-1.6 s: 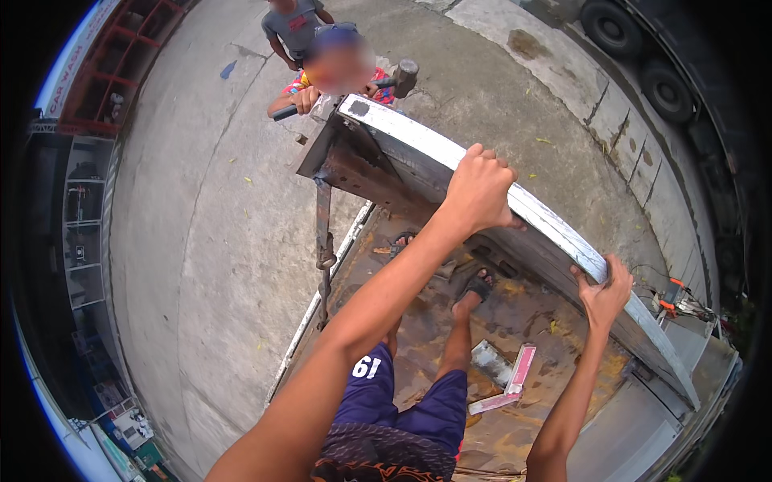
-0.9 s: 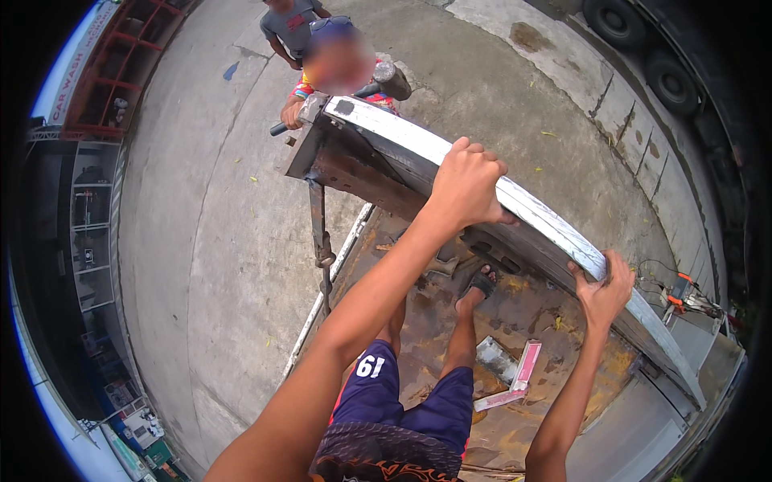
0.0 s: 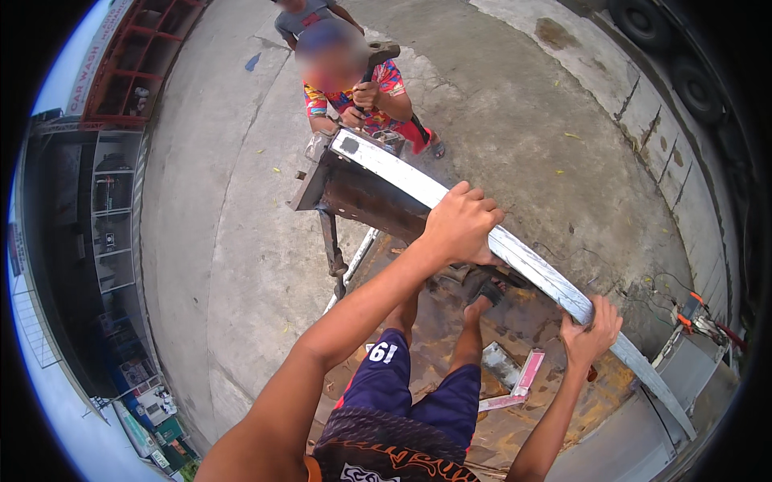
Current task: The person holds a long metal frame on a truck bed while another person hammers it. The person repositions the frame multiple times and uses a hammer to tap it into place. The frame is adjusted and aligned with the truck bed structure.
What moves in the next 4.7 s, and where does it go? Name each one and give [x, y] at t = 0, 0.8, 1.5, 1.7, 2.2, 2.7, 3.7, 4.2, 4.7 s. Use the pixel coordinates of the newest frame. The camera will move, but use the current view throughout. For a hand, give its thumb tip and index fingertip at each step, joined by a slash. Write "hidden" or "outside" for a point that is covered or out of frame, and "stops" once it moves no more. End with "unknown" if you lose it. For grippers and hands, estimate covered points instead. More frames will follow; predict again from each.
left hand: [497, 261]/[488, 223] [501, 261]/[499, 229] [503, 259]/[498, 235] [500, 257]/[498, 236] [497, 248]/[499, 237] stops

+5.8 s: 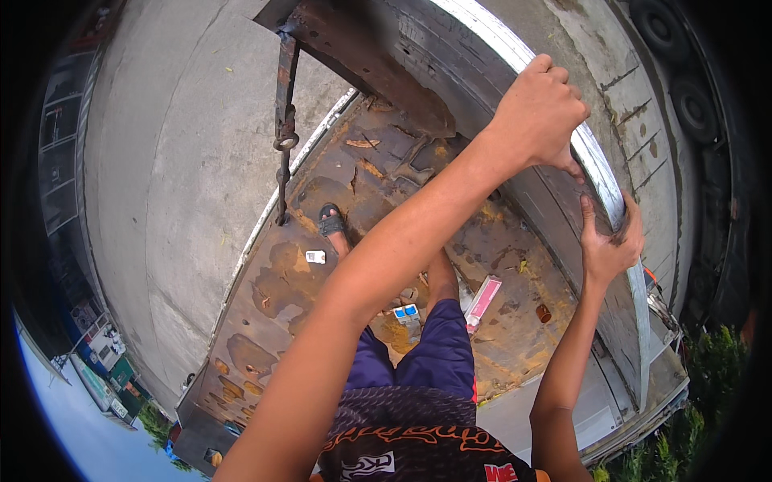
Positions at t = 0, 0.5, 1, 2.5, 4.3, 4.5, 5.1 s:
ball-peen hammer: hidden [445, 182] [432, 191] outside outside outside outside
right hand: [586, 193]/[620, 192] [426, 206]/[433, 193] [441, 196]/[443, 191] outside outside outside outside

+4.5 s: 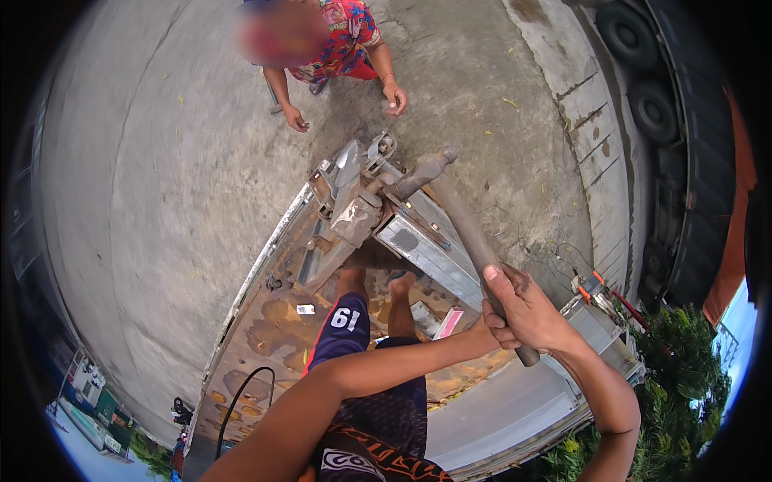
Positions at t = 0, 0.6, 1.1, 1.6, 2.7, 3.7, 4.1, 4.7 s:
ball-peen hammer: [468, 231] [456, 214] [438, 185] [472, 155] [439, 193] [374, 282] [542, 139] [529, 148]
left hand: [525, 323]/[512, 338] [517, 340]/[511, 339] [519, 337]/[500, 329] [520, 338]/[502, 330] [511, 336]/[499, 333] [519, 332]/[503, 329] [520, 328]/[508, 323] [526, 327]/[504, 321]
right hand: [497, 255]/[498, 294] [483, 239]/[483, 277] [469, 201]/[464, 243] [500, 171]/[498, 214] [479, 196]/[479, 239] [438, 282]/[434, 285] [523, 201]/[498, 230] [537, 154]/[525, 198]

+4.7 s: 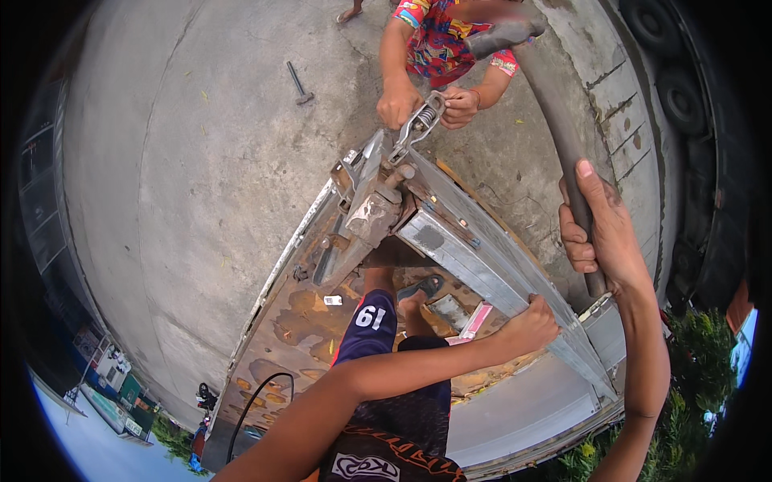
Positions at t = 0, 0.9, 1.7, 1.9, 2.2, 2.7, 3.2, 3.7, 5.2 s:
ball-peen hammer: [564, 139] [595, 318] [584, 303] [582, 300] [589, 299] [589, 300] [587, 301] [586, 302] [479, 221]
left hand: [554, 330]/[532, 323] [545, 314]/[525, 295] [549, 298]/[513, 291] [548, 294]/[524, 292] [550, 295]/[528, 292] [552, 297]/[531, 296] [550, 299]/[530, 297] [547, 301]/[527, 297] [533, 319]/[530, 298]
right hand: [573, 145]/[560, 194] [583, 341]/[589, 339] [582, 328]/[586, 327] [583, 326]/[589, 322] [587, 326]/[594, 321] [587, 328]/[594, 323] [586, 329]/[594, 325] [585, 329]/[589, 327] [504, 233]/[478, 231]

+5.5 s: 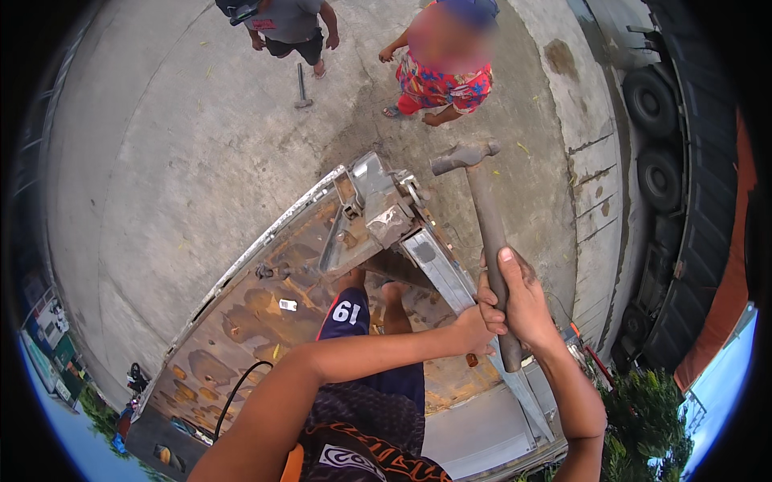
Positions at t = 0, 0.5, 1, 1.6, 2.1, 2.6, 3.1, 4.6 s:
ball-peen hammer: [491, 235] [523, 210] [472, 234] [564, 193] [387, 233] [540, 208] [588, 193] [543, 210]
left hand: [485, 349]/[484, 330] [493, 358]/[488, 333] [495, 312]/[518, 327] [489, 362]/[482, 337] [491, 358]/[486, 336] [488, 359]/[480, 335] [487, 359]/[477, 335] [488, 355]/[483, 336]
right hand: [499, 247]/[477, 266] [552, 221]/[525, 245] [505, 243]/[490, 271] [579, 220]/[550, 251] [442, 307]/[439, 308] [553, 224]/[532, 258] [576, 234]/[553, 264] [545, 237]/[515, 260]

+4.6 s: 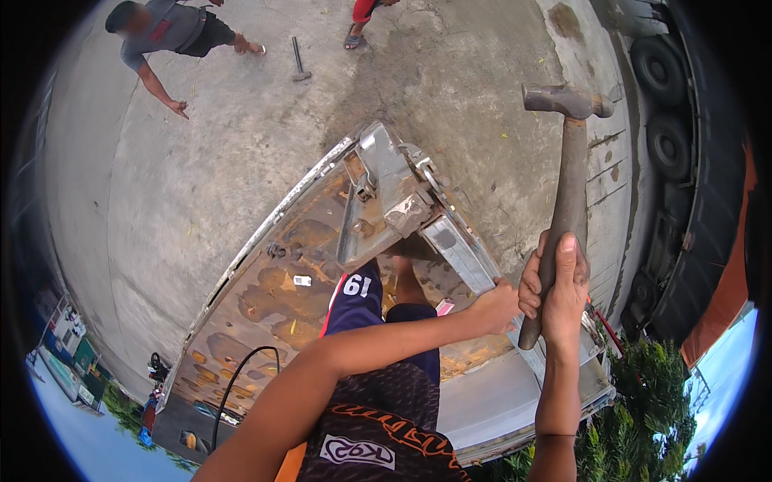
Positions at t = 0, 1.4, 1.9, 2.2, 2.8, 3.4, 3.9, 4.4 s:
ball-peen hammer: [569, 199] [477, 241] [541, 324] [530, 339] [449, 310] [446, 258] [413, 254] [413, 254]
left hand: [506, 328]/[500, 310] [503, 316]/[496, 305] [510, 289]/[489, 272] [513, 272]/[500, 264] [354, 314]/[349, 312] [363, 335]/[364, 333] [349, 323]/[348, 318] [190, 276]/[183, 269]
right hand: [570, 226]/[538, 247] [479, 281]/[470, 279] [537, 343]/[521, 350] [526, 356]/[512, 360] [446, 328]/[450, 330] [431, 259]/[429, 240] [418, 279]/[421, 272] [213, 254]/[210, 241]

